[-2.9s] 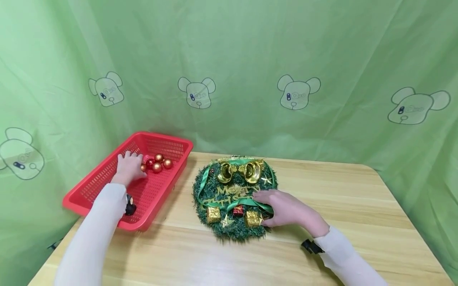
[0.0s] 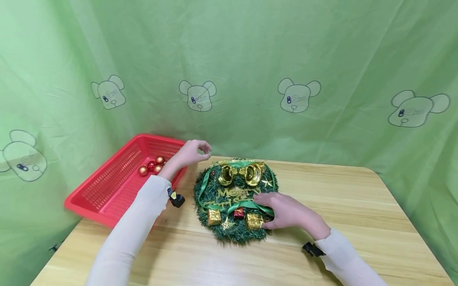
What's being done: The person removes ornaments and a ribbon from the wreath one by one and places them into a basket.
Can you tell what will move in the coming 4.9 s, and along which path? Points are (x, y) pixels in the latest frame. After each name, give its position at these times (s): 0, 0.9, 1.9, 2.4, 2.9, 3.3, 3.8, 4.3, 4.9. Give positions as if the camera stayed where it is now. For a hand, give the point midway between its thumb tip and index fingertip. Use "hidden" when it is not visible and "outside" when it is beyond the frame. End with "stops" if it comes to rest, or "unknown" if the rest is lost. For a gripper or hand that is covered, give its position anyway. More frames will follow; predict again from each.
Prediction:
green satin ribbon: (208, 173) (208, 173) (207, 174) (209, 170) (217, 158) (222, 154) (226, 150) (226, 149) (224, 148)
left hand: (223, 153) (226, 165) (225, 167) (225, 163) (224, 156) (222, 151) (219, 144) (212, 140) (206, 136)

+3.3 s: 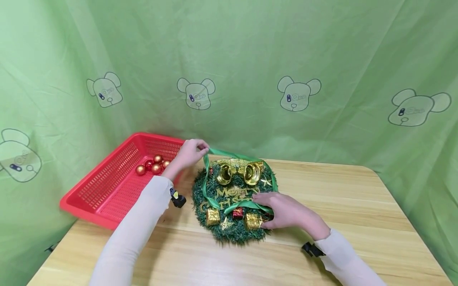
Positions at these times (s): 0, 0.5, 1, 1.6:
left hand: (221, 150) (218, 143) (211, 139) (205, 135)

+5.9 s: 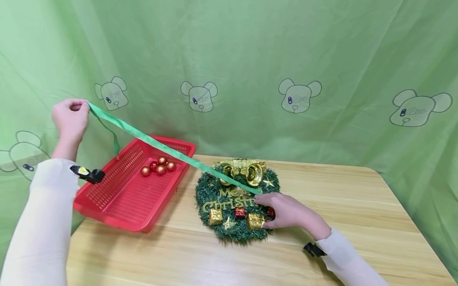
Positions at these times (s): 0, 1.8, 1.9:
green satin ribbon: (162, 147) hidden (112, 125)

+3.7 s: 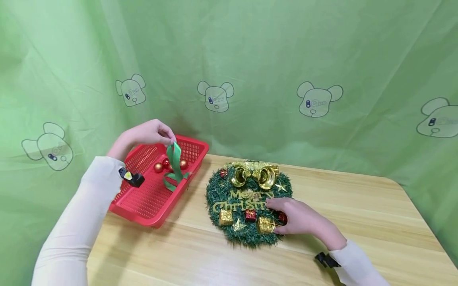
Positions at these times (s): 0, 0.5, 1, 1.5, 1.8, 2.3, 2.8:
green satin ribbon: (175, 166) (176, 176) (172, 181) (166, 182) (167, 183) hidden hidden
left hand: (186, 143) (193, 160) (186, 168) (165, 169) (170, 170) unknown

